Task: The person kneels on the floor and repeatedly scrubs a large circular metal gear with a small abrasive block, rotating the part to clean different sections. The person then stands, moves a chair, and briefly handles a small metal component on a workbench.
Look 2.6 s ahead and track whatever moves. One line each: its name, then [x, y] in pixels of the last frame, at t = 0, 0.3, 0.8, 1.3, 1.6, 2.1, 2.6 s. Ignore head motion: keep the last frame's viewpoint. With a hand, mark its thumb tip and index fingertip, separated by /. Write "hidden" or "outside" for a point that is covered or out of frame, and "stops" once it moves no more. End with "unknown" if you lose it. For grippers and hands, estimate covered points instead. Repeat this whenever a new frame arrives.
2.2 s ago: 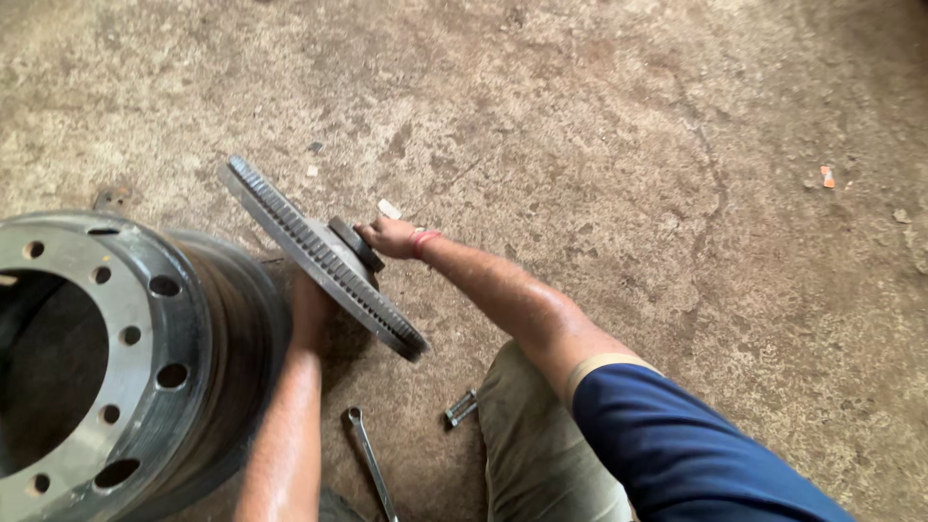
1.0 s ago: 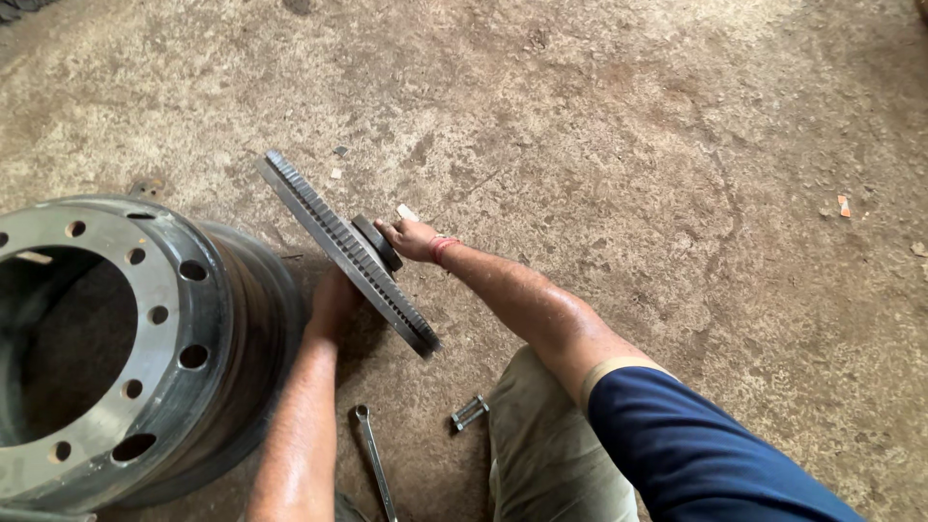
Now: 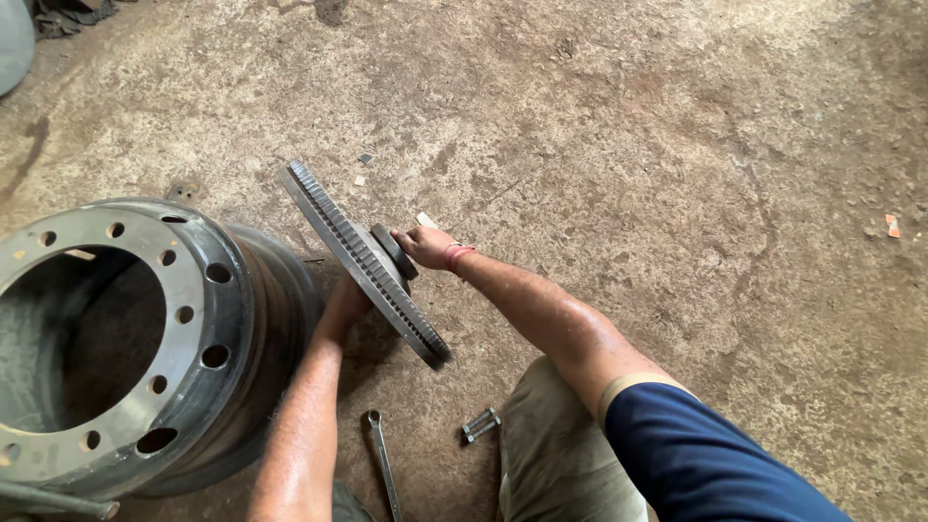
right hand: [394, 235]/[411, 251] [396, 238]/[398, 227] [402, 240]/[406, 232] [406, 239]/[411, 232] [398, 235]/[402, 246] [390, 241]/[393, 233] [400, 238]/[402, 243]

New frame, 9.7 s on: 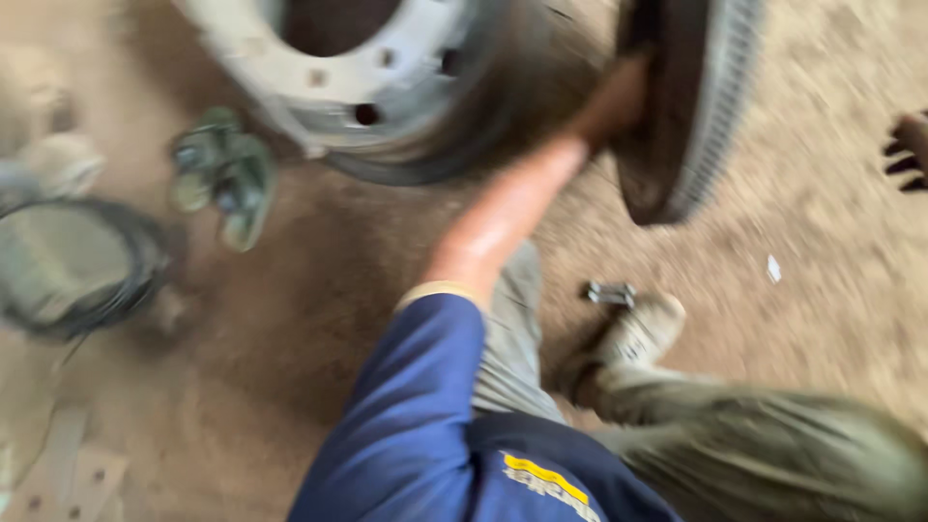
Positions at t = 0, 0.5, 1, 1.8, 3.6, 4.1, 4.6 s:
large toothed metal flywheel: [687, 87] [684, 56] [677, 98] [688, 128] [703, 172] [703, 193] [704, 167]
left hand: [657, 73]/[668, 41] [674, 71]/[675, 49] [664, 94]/[669, 61] [674, 154]/[674, 130] [674, 174]/[680, 149] [670, 177]/[670, 157] [675, 170]/[671, 159]
right hand: [840, 82]/[842, 70] [696, 45]/outside [691, 101]/[773, 33] [710, 152]/[807, 93] [756, 171]/[709, 162] [757, 173]/[712, 167] [757, 180]/[713, 182]

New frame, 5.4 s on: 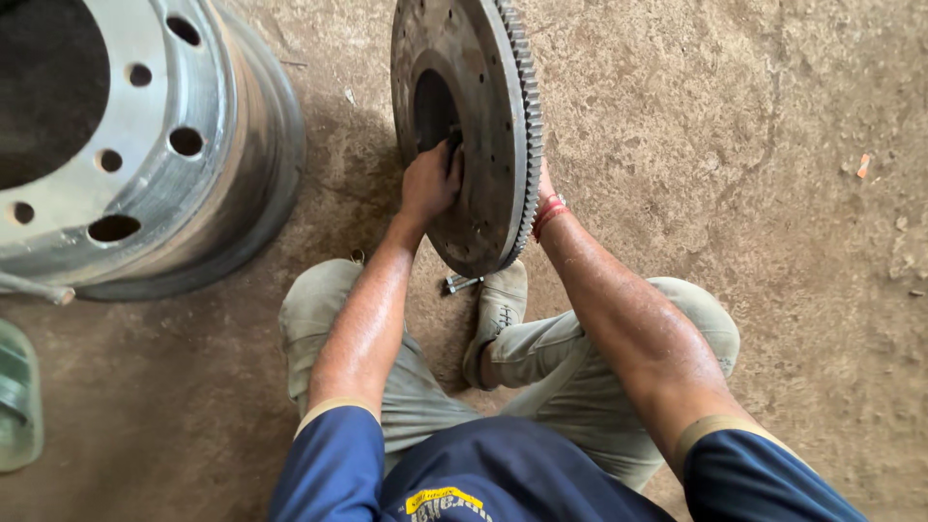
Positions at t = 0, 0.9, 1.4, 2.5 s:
large toothed metal flywheel: [467, 123] [412, 105] [427, 106] [422, 115]
left hand: [460, 151]/[455, 144] [422, 150]/[424, 134] [428, 128]/[425, 116] [417, 149]/[409, 114]
right hand: [521, 138]/[488, 145] [448, 132]/[457, 130] [468, 125]/[461, 119] [456, 131]/[453, 117]

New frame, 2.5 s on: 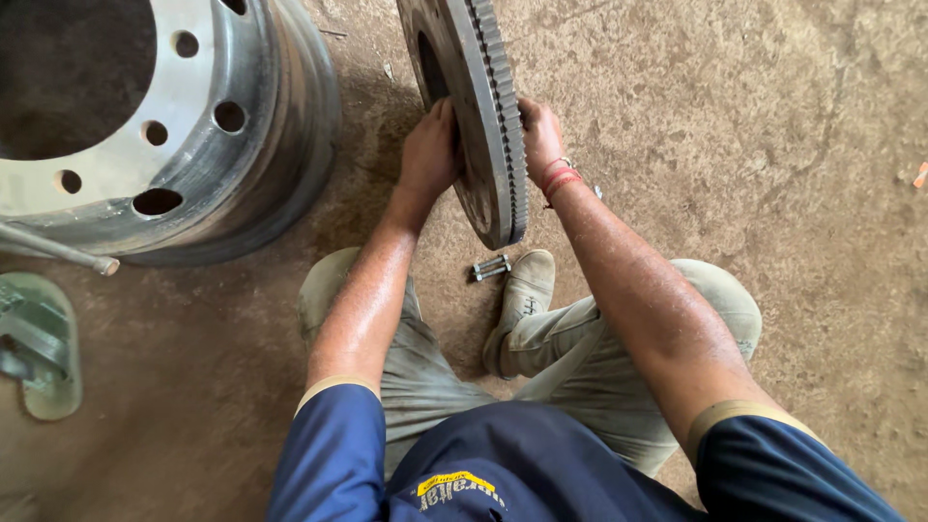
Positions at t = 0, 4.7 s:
large toothed metal flywheel: [467, 99] [507, 147]
left hand: [459, 135]/[454, 97] [464, 111]/[456, 106]
right hand: [502, 118]/[499, 102] [554, 83]/[538, 103]

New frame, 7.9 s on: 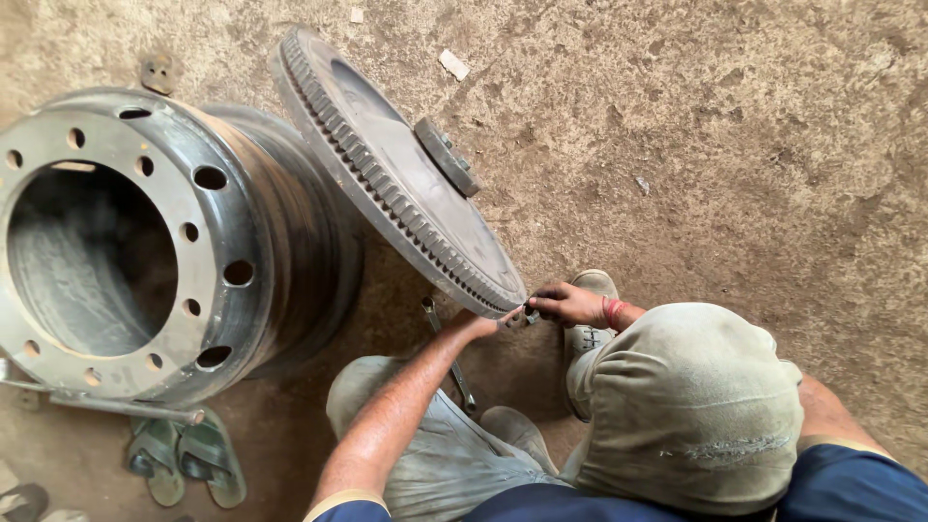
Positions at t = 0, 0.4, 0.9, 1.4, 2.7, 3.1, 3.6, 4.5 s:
large toothed metal flywheel: [399, 174] [399, 174] [399, 174] [464, 140] [405, 178] [406, 183] [445, 141] [423, 169]
steel bolt: [522, 309] [533, 298] [503, 149] [457, 140] [449, 142] hidden hidden hidden
left hand: [520, 307]/[518, 301] [500, 292]/[509, 288] [328, 263]/[342, 263] [465, 125]/[459, 128] [456, 143]/[438, 130] [452, 136]/[435, 124] [315, 190]/[325, 180] [408, 177]/[409, 167]
right hand: [532, 305]/[530, 313] [531, 290]/[531, 298] [519, 147]/[510, 145] [472, 132]/[467, 117] [434, 54]/[411, 71] [420, 75]/[407, 87] [458, 134]/[448, 121] [447, 129]/[453, 131]

